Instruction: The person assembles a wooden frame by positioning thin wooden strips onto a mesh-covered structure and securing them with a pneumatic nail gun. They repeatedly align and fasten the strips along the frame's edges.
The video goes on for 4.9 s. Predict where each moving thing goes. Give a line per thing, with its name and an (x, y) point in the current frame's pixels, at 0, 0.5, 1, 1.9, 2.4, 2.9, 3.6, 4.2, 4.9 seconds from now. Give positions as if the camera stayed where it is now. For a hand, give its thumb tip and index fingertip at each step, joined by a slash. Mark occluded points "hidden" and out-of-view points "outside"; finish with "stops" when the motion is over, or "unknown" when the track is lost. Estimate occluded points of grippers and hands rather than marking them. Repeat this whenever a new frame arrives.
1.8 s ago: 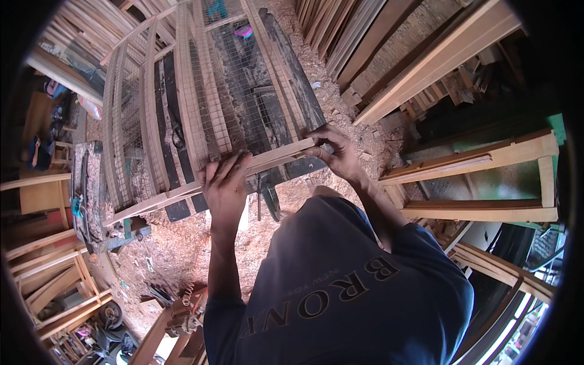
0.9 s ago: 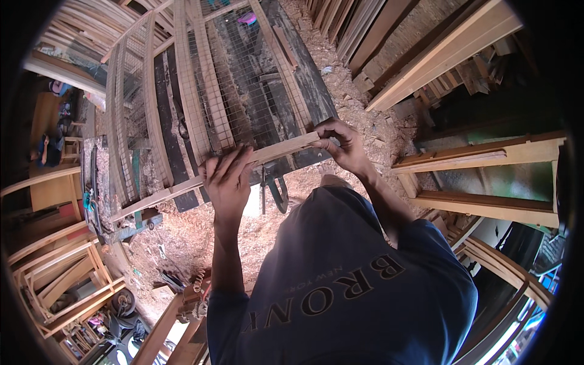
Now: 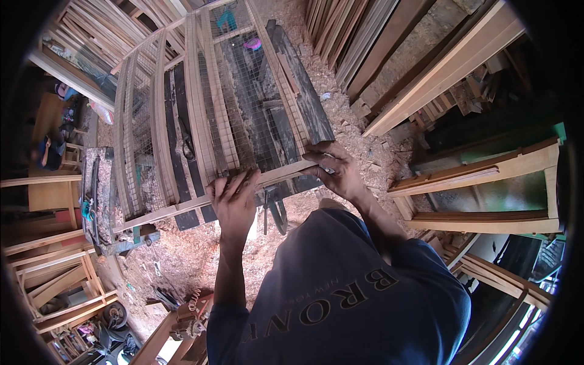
thin wooden strip: (272, 175) (274, 175) (275, 175) (279, 172) (277, 171) (270, 173) (270, 174) (261, 152) (273, 171)
left hand: (251, 184)/(256, 172) (251, 184)/(257, 172) (253, 186)/(262, 170) (258, 182)/(264, 167) (246, 185)/(259, 168) (244, 186)/(251, 172) (247, 184)/(252, 170) (230, 176)/(236, 158) (241, 184)/(256, 168)
right hand: (308, 174)/(305, 155) (308, 173)/(308, 151) (313, 172)/(312, 151) (320, 164)/(315, 146) (326, 142)/(320, 128) (301, 139)/(304, 136) (306, 136)/(305, 130) (310, 136)/(308, 129) (311, 135)/(310, 128)

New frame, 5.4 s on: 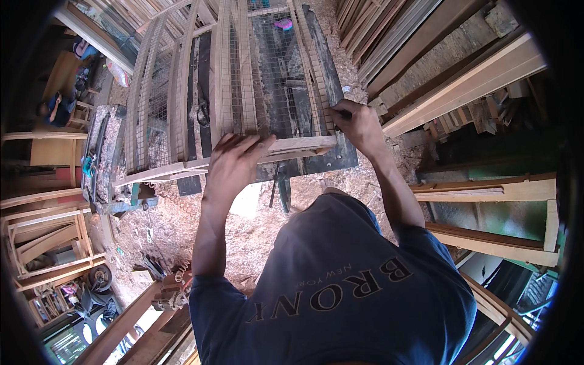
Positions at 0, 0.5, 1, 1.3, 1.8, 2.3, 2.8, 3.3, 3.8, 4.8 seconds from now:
thin wooden strip: (285, 144) (287, 145) (288, 147) (295, 145) (296, 146) (290, 147) (290, 149) (282, 153) (284, 157) (286, 174)
wooden frame with wire mesh: (224, 80) (224, 80) (224, 80) (224, 80) (224, 80) (224, 80) (224, 80) (224, 80) (224, 80) (229, 65)
left hand: (249, 155)/(269, 135) (262, 156)/(274, 139) (267, 156)/(278, 140) (282, 156)/(284, 138) (274, 156)/(283, 139) (263, 157)/(274, 142) (261, 154)/(273, 142) (258, 161)/(268, 145) (269, 156)/(251, 156) (274, 174)/(256, 172)
right hand: (334, 115)/(334, 111) (334, 115)/(334, 110) (339, 112)/(341, 109) (348, 109)/(351, 113) (346, 113)/(346, 111) (338, 124)/(336, 119) (335, 136)/(335, 127) (320, 157)/(318, 143) (320, 171)/(299, 144) outside

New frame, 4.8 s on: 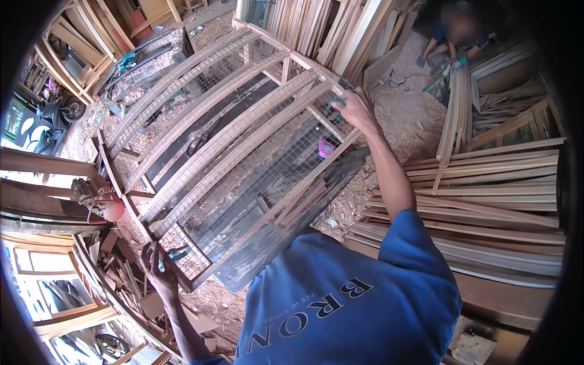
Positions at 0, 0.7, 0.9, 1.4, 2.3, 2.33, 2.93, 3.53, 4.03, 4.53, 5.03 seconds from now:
thin wooden strip: (168, 263) (156, 259) (159, 269) (150, 263) (138, 272) (142, 263) (157, 268) (160, 269) (156, 267) (159, 268) (160, 255)
wooden frame with wire mesh: (233, 146) (242, 140) (242, 141) (220, 155) (224, 153) (229, 148) (244, 137) (242, 142) (243, 138) (240, 137) (215, 157)
left hand: (163, 255)/(155, 242) (159, 262)/(152, 249) (158, 261)/(151, 250) (162, 261)/(148, 269) (164, 257)/(154, 258) (163, 256)/(151, 257) (160, 259)/(150, 260) (161, 262)/(151, 261) (160, 263)/(151, 262) (161, 264)/(150, 264) (168, 257)/(155, 260)
right hand: (334, 104)/(342, 100) (334, 104)/(340, 102) (339, 103)/(340, 101) (351, 92)/(357, 96) (348, 93)/(349, 91) (347, 94)/(347, 91) (345, 96)/(330, 87) (327, 87)/(326, 80) (320, 95)/(314, 77) (321, 105)/(320, 79) (332, 90)/(322, 76)

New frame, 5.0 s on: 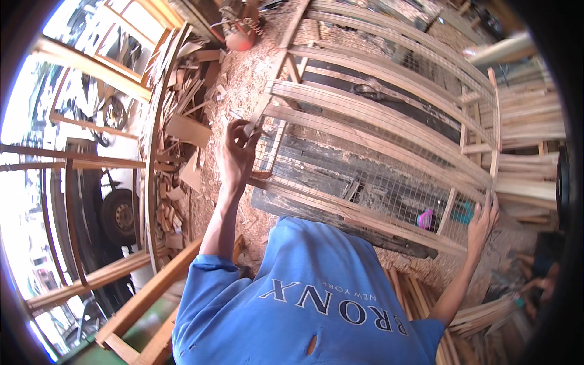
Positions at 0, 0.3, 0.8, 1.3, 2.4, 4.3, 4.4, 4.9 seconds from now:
wooden frame with wire mesh: (379, 123) (374, 115) (374, 116) (375, 114) (409, 143) (365, 117) stops
left hand: (257, 132)/(243, 121) (263, 129)/(244, 115) (269, 131)/(251, 117) (266, 135)/(252, 121) (244, 118)/(234, 107) (268, 136)/(256, 117) (270, 135)/(257, 115) (271, 136)/(262, 116)
right hand: (481, 205)/(490, 191) (470, 205)/(486, 187) (478, 200)/(492, 192) (477, 192)/(489, 182) (450, 179)/(472, 170) (271, 170)/(271, 95) (270, 170)/(272, 93) (271, 173)/(279, 92)

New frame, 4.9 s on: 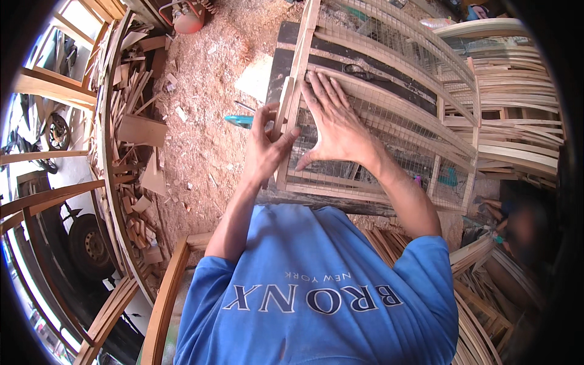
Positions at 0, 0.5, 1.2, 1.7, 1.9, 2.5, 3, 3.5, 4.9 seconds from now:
thin wooden strip: (278, 123) (277, 124) (277, 130) (287, 125) (287, 125) (287, 131) (282, 122) (289, 128) (291, 122)
left hand: (299, 131)/(277, 106) (295, 132)/(278, 105) (278, 120)/(266, 103) (290, 112)/(282, 103) (291, 113)/(282, 103) (291, 111)/(285, 104) (284, 111)/(277, 104) (292, 111)/(285, 104) (296, 119)/(287, 109)

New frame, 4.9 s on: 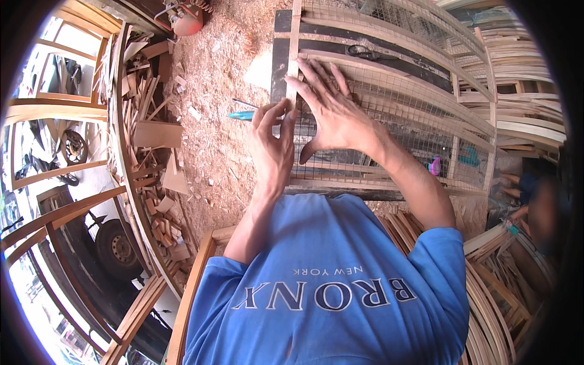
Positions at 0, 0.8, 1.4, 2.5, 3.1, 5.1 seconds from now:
thin wooden strip: (290, 114) (291, 110) (290, 116) (284, 115) (292, 110) (319, 124)
left hand: (294, 111)/(285, 102) (294, 117)/(281, 98) (296, 117)/(285, 105) (293, 107)/(291, 107) (302, 103)/(296, 102) unknown
right hand: (305, 156)/(290, 76) (304, 166)/(291, 78) (331, 103)/(313, 69) outside (275, 164)/(289, 140) (305, 166)/(316, 152)

